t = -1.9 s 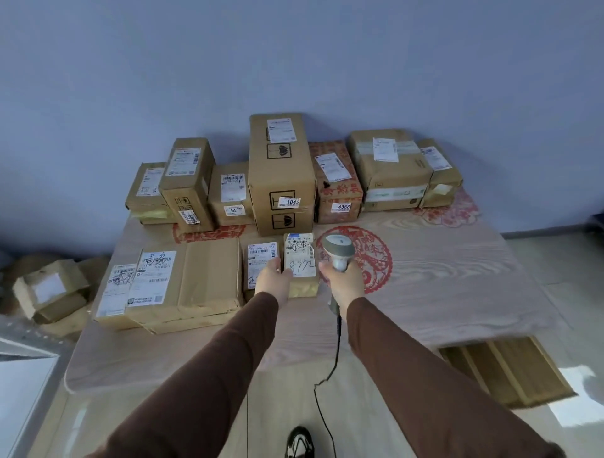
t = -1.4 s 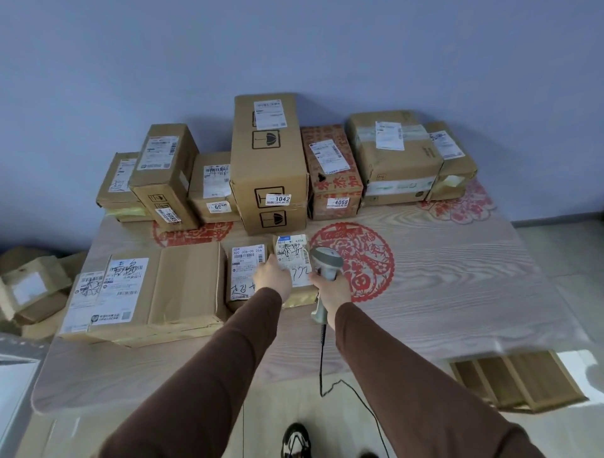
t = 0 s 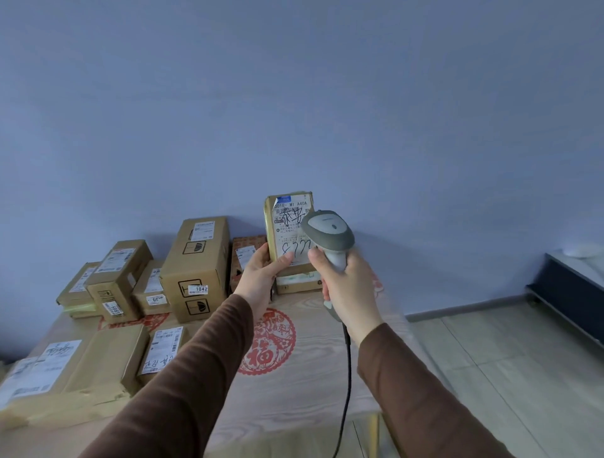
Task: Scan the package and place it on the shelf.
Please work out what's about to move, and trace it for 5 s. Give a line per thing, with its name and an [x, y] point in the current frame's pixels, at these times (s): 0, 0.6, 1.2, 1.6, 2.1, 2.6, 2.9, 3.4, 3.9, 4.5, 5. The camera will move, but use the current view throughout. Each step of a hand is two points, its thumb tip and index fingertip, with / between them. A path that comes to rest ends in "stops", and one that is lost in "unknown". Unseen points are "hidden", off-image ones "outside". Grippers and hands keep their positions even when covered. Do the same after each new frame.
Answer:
gray corded barcode scanner: [330, 244] [333, 243] [330, 246] [281, 246] outside hidden hidden hidden hidden hidden hidden
small taped box with handwritten number and blue logo: [291, 229] [305, 228] [294, 229] [210, 237] outside hidden hidden hidden hidden hidden hidden
left hand: [294, 254]/[291, 242] [309, 253]/[303, 241] [296, 256]/[291, 243] [212, 265]/[211, 251] outside unknown
right hand: [312, 248]/[319, 251] [317, 246]/[323, 245] [313, 248]/[318, 250] [253, 257]/[264, 250] outside unknown

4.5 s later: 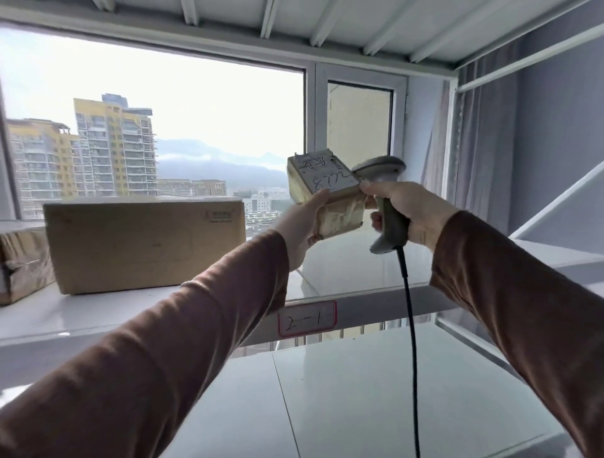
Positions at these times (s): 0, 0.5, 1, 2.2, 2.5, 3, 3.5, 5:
gray corded barcode scanner: [384, 186] [348, 222] [336, 220] hidden hidden hidden hidden hidden
small taped box with handwritten number and blue logo: [327, 190] [306, 239] [295, 241] hidden hidden hidden hidden hidden
left hand: [331, 195]/[331, 203] [297, 221]/[305, 234] [283, 217]/[274, 224] outside unknown
right hand: [358, 188]/[359, 199] [327, 227]/[331, 231] [314, 225]/[319, 231] unknown

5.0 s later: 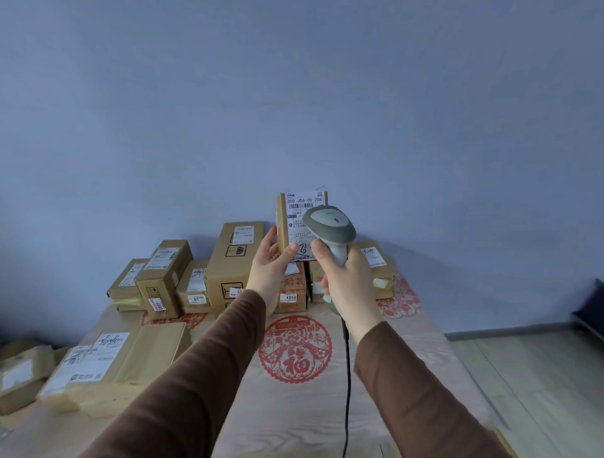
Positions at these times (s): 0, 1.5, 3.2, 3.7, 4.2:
gray corded barcode scanner: [332, 236] [280, 207] hidden hidden hidden
small brown box with large white label: [302, 225] [217, 201] hidden hidden hidden
left hand: [302, 245]/[280, 226] [210, 224]/[191, 209] unknown
right hand: [316, 238]/[323, 245] [256, 211]/[267, 214] unknown

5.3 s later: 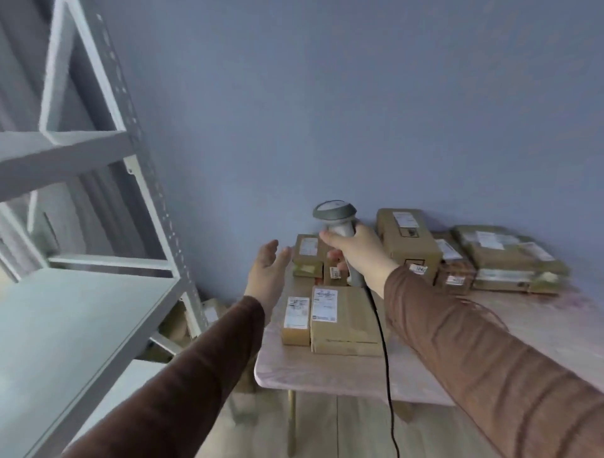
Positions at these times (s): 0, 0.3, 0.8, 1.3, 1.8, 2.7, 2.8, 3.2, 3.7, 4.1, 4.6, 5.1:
gray corded barcode scanner: [338, 222] [407, 263] [402, 308] [423, 287] [566, 195] outside outside outside outside outside outside [487, 90]
wide flat cardboard box with white label: [347, 319] [347, 319] [354, 316] [370, 290] [477, 181] outside outside outside outside outside [555, 138] [375, 79]
left hand: [286, 248]/[276, 241] [336, 279]/[322, 275] [327, 312]/[315, 312] [341, 294]/[334, 288] [413, 190]/[427, 194] [594, 181]/[548, 157] [602, 185]/[552, 158] outside/[549, 161] outside/[548, 160] outside/[549, 159] [526, 162]/[479, 151] [326, 86]/[319, 106]
right hand: [321, 230]/[328, 228] [394, 270]/[398, 269] [388, 311]/[394, 313] [407, 292]/[411, 294] [537, 196]/[548, 190] outside outside outside outside outside outside [460, 89]/[466, 79]

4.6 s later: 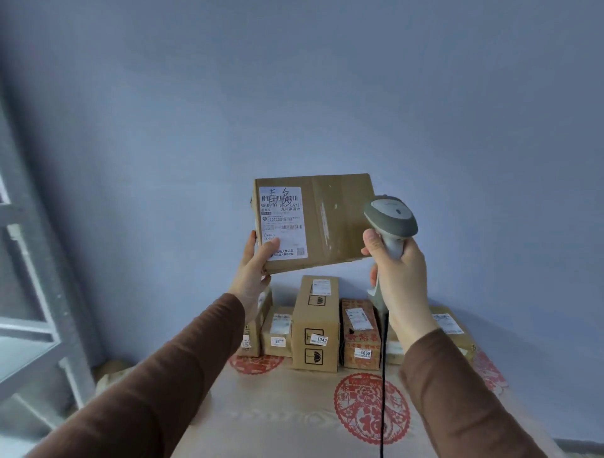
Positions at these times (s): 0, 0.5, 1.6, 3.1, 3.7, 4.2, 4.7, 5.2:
gray corded barcode scanner: [391, 230] [219, 186] outside [62, 220] [226, 329] [208, 378] [226, 354] [298, 269]
wide flat cardboard box with white label: [315, 221] [81, 178] outside outside stops
small narrow brown box with scribbled label: [177, 386] [177, 386] [177, 386] [177, 386] [177, 386] [179, 386] [199, 351] [266, 258]
left hand: [279, 241]/[270, 229] [4, 187]/[37, 198] outside outside [173, 352]/[166, 346] [171, 386]/[171, 386] [190, 360]/[190, 357] [258, 276]/[264, 267]
right hand: [371, 229]/[373, 240] [191, 185]/[205, 177] outside [35, 231]/[57, 223] [211, 337]/[217, 333] [190, 383]/[199, 384] [208, 359]/[214, 357] [281, 274]/[290, 268]

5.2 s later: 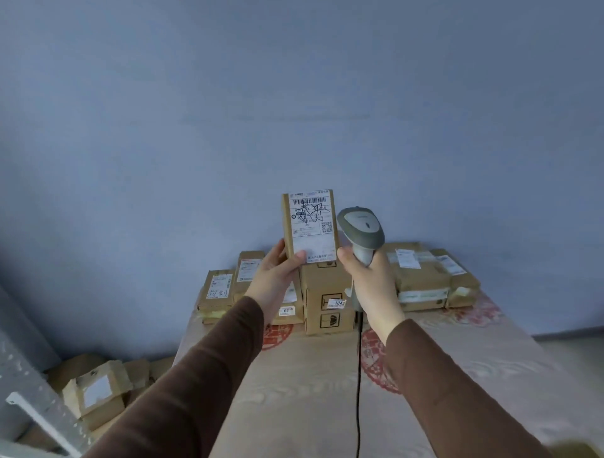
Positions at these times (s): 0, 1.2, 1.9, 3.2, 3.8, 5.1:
gray corded barcode scanner: [361, 240] [461, 228] [348, 193] outside outside [265, 211]
small narrow brown box with scribbled label: [311, 228] [383, 206] [228, 185] outside outside hidden
left hand: [305, 254]/[305, 239] [394, 240]/[377, 214] [226, 232]/[210, 212] outside outside [217, 227]/[200, 230]
right hand: [339, 248]/[346, 239] [442, 230]/[441, 235] [325, 204]/[326, 197] outside outside [245, 216]/[258, 224]

